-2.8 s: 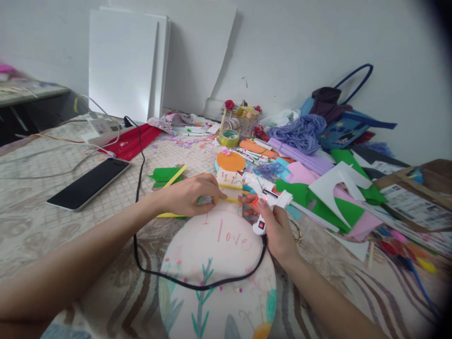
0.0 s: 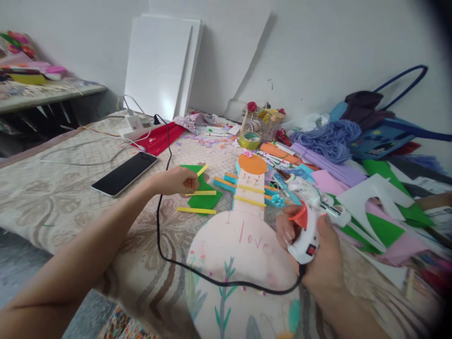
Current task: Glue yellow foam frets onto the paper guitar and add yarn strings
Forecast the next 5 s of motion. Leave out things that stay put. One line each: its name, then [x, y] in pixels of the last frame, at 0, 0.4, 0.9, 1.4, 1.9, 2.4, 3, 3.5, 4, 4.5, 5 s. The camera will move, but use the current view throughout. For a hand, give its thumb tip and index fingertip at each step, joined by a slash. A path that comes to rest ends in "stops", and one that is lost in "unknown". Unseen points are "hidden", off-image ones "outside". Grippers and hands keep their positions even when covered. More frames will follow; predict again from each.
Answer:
white hot glue gun with orange trigger: [312, 209] [342, 224] [375, 239] [369, 240] [375, 234] [413, 218] [340, 318] [322, 312] [329, 316] [330, 318] [312, 311]
yellow foam strip: [201, 193] [215, 184] [252, 217] [252, 219] [253, 218] [253, 207] [256, 210] [257, 215] [261, 208] [258, 217] [255, 209]
left hand: [195, 191]/[191, 192] [201, 187]/[200, 187] [233, 207]/[236, 212] [233, 212]/[238, 215] [234, 211]/[238, 215] [242, 210]/[238, 207] [250, 218]/[246, 219] [252, 223]/[248, 226] [247, 222]/[244, 216] [235, 223]/[249, 213] [245, 221]/[241, 219]
right hand: [323, 212]/[288, 216] [362, 235]/[311, 230] [394, 259]/[334, 247] [395, 257]/[329, 242] [395, 252]/[332, 238] [448, 233]/[353, 224] outside outside/[279, 326] outside outside outside/[281, 334]

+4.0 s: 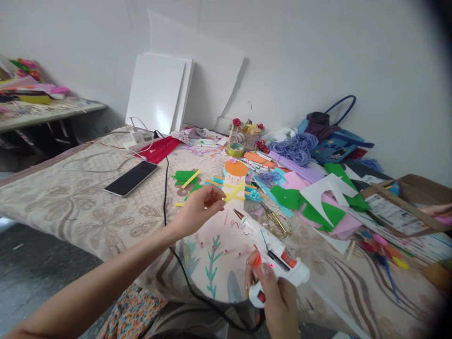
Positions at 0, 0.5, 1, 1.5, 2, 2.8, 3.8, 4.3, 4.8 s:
white hot glue gun with orange trigger: [272, 250] [273, 252] [263, 250] [259, 246] [259, 245] [267, 243] [273, 240] [268, 242] [263, 245]
yellow foam strip: [234, 193] [232, 198] [231, 194] [232, 195] [232, 198] [230, 204] [226, 210] [228, 207] [228, 204]
left hand: [226, 204]/[225, 201] [218, 204]/[227, 197] [225, 203]/[222, 202] [224, 203]/[225, 202] [224, 206]/[225, 204] [222, 211]/[222, 209] [217, 217]/[217, 215] [219, 215]/[220, 212] [220, 212]/[220, 210]
right hand: [261, 262]/[250, 272] [264, 261]/[253, 278] [252, 265]/[247, 270] [248, 265]/[243, 273] [247, 261]/[244, 271] [254, 255]/[250, 272] [262, 248]/[257, 272] [257, 252]/[251, 273] [250, 257]/[247, 277]

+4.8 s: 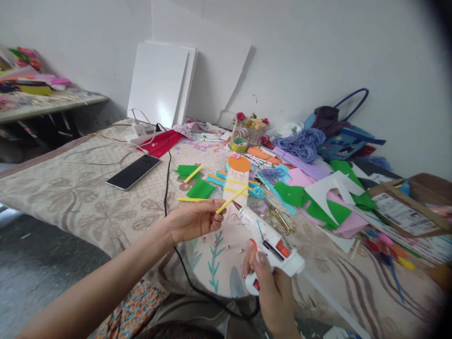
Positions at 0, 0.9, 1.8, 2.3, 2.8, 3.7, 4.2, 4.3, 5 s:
white hot glue gun with orange trigger: [268, 242] [262, 250] [263, 249] [266, 248] [284, 249] [271, 242] [268, 241] [270, 242] [281, 238]
yellow foam strip: [232, 200] [230, 195] [240, 193] [239, 195] [238, 192] [244, 192] [245, 193] [245, 194] [242, 200]
left hand: [224, 208]/[223, 206] [222, 203]/[222, 200] [231, 202]/[231, 198] [231, 204]/[230, 200] [229, 200]/[226, 195] [237, 198]/[236, 197] [237, 201]/[237, 198] [237, 201]/[237, 199] [233, 205]/[233, 202]
right hand: [254, 254]/[250, 273] [251, 264]/[241, 263] [252, 267]/[246, 275] [252, 263]/[244, 264] [275, 258]/[258, 264] [257, 252]/[248, 256] [256, 255]/[253, 269] [258, 255]/[256, 271] [272, 248]/[263, 265]

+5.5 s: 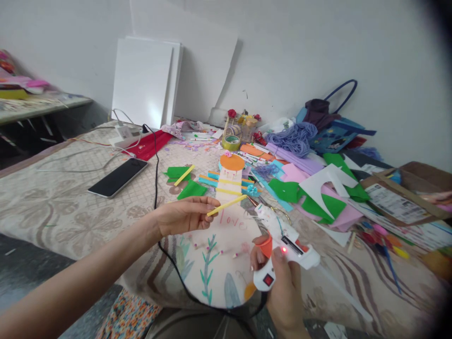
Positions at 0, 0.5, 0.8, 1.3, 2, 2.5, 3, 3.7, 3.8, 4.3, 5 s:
white hot glue gun with orange trigger: [283, 238] [286, 236] [292, 241] [295, 244] [293, 244] [292, 243] [292, 242] stops
left hand: [217, 210]/[219, 207] [213, 204]/[213, 199] [214, 196]/[219, 191] [217, 195]/[224, 192] [217, 198]/[224, 195] [216, 195]/[221, 192] [216, 198]/[223, 195] [215, 199]/[223, 196] [215, 199]/[223, 196] [217, 199]/[223, 205] [211, 189]/[216, 191]
right hand: [273, 247]/[258, 255] [280, 243]/[263, 255] [284, 246]/[270, 256] [289, 251]/[273, 260] [287, 248]/[271, 258] stops

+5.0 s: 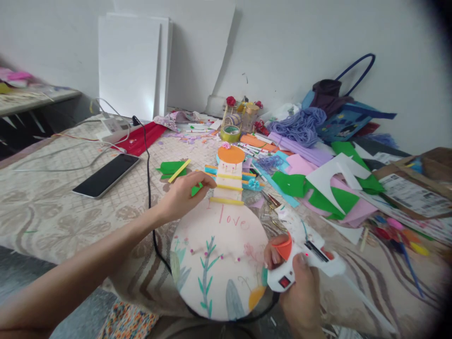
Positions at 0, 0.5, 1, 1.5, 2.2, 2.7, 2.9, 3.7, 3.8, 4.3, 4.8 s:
white hot glue gun with orange trigger: [302, 243] [296, 238] [294, 237] [294, 237] [298, 235] [298, 220] [295, 196] [265, 191] stops
left hand: [207, 187]/[213, 188] [220, 205]/[242, 200] [221, 210]/[241, 206] [212, 196]/[227, 197] [209, 204]/[225, 203] [211, 205]/[225, 204] [207, 201]/[223, 198] [198, 199]/[215, 197] stops
right hand: [295, 250]/[276, 262] [291, 247]/[273, 254] [290, 246]/[272, 251] [290, 244]/[272, 249] [293, 242]/[273, 248] [309, 227]/[276, 233] [301, 201]/[275, 210] [259, 192]/[247, 198] [258, 195]/[247, 200] [257, 197]/[247, 203] [256, 199]/[248, 203]

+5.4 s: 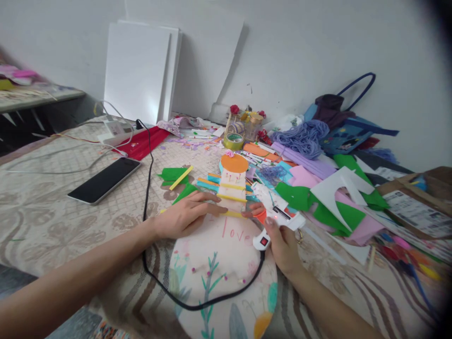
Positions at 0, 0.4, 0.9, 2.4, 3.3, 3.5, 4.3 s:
right hand: [263, 216]/[255, 223] [261, 215]/[250, 218] [261, 216]/[251, 217] [260, 216]/[251, 216] [261, 215]/[250, 217] [262, 214]/[249, 217] [265, 218]/[260, 233]

